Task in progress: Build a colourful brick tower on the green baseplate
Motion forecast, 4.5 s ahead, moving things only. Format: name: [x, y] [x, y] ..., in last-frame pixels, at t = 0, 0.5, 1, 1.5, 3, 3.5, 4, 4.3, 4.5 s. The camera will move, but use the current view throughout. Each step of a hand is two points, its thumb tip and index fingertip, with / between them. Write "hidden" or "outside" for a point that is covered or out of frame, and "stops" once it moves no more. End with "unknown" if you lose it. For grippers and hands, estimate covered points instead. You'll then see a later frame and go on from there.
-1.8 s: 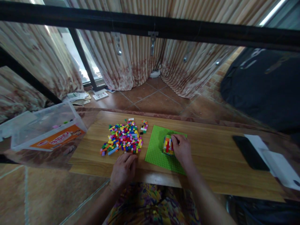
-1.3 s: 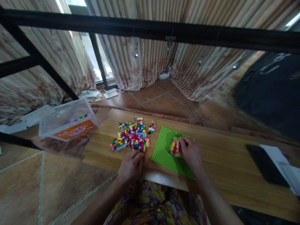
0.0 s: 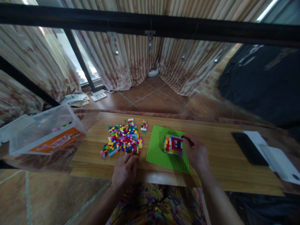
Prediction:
right hand: [184, 139]/[181, 137] [186, 140]/[181, 138] [188, 144]/[184, 141] [184, 144]/[181, 141] [188, 138]/[183, 139] [153, 151]/[150, 152] [141, 141]/[139, 140] stops

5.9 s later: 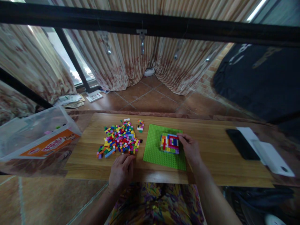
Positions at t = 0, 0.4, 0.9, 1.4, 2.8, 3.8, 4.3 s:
right hand: [179, 136]/[177, 135] [178, 136]/[177, 136] [176, 138]/[176, 136] [175, 139]/[175, 135] [140, 132]/[140, 128] [137, 129]/[134, 129] [133, 122]/[129, 120]

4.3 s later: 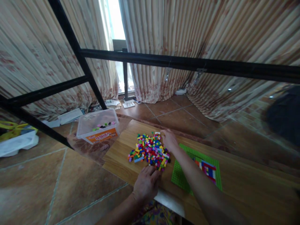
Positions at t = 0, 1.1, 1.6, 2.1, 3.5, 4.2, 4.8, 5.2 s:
white brick: [157, 133] [162, 172] [160, 170] [158, 171] [158, 170] [159, 177] [210, 169] [208, 165]
left hand: [159, 176]/[161, 177] [158, 175]/[161, 170] [159, 176]/[162, 172] [159, 175]/[159, 177] [158, 175]/[159, 175] [157, 175]/[157, 182] [159, 175]/[157, 180] [159, 176]/[158, 180]
right hand: [163, 136]/[160, 133] [165, 171]/[160, 172] [163, 170]/[160, 169] [165, 173]/[159, 171] [165, 167]/[161, 166] [161, 178]/[155, 172] [215, 174]/[210, 171] [213, 167]/[210, 167]

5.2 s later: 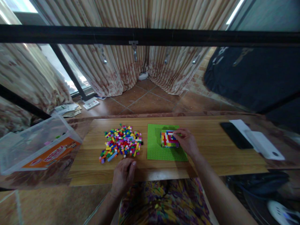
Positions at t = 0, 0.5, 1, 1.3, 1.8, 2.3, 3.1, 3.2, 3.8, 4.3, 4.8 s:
long light blue brick: [112, 157] [112, 157] [112, 157] [112, 157] [112, 157] [112, 157] [112, 157] [112, 157] [116, 152] [180, 137] [177, 139]
left hand: [134, 163]/[135, 166] [135, 162]/[136, 165] [135, 162]/[136, 166] [135, 163]/[136, 167] [134, 166]/[136, 170] [141, 176]/[142, 175] [142, 173]/[143, 170] [142, 173]/[142, 171] [139, 170]/[140, 171] [138, 167]/[138, 171] [138, 166]/[138, 170]
right hand: [174, 134]/[173, 134] [172, 133]/[174, 133] [172, 134]/[174, 133] [181, 135]/[181, 133] [147, 156]/[143, 156] [121, 154]/[118, 157] [118, 151]/[118, 154] [117, 152]/[118, 154] [121, 153]/[120, 154] [180, 139]/[180, 138] [175, 140]/[175, 136]

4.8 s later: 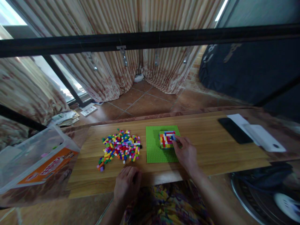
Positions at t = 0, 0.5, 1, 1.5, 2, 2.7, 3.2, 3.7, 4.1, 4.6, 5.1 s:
left hand: [139, 172]/[138, 176] [139, 172]/[138, 176] [139, 171]/[138, 176] [139, 171]/[138, 176] [140, 171]/[139, 176] [105, 170]/[103, 166] [119, 162]/[120, 160] [128, 153]/[130, 147] [129, 151]/[132, 149] [127, 152]/[125, 147] [129, 152]/[126, 152]
right hand: [174, 141]/[174, 137] [175, 139]/[174, 138] [175, 139]/[173, 137] [176, 130]/[174, 132] [174, 132]/[173, 134] [180, 135]/[178, 136] [178, 136]/[177, 137] stops

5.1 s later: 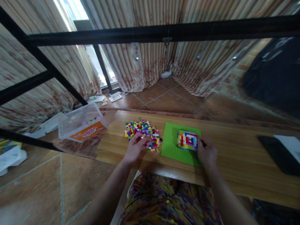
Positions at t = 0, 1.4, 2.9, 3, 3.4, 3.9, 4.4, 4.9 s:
red brick: hidden hidden hidden hidden hidden hidden [172, 155] [187, 156]
left hand: [148, 139]/[144, 138] [148, 136]/[145, 142] [148, 133]/[147, 140] [149, 133]/[148, 139] [148, 132]/[149, 140] [152, 140]/[154, 133] [172, 161]/[177, 147] [183, 163]/[184, 155]
right hand: [198, 139]/[195, 139] [198, 139]/[195, 139] [197, 139]/[195, 139] [197, 140]/[195, 139] [197, 140]/[195, 139] [199, 138]/[196, 138] [177, 159]/[172, 152] [190, 161]/[186, 155]

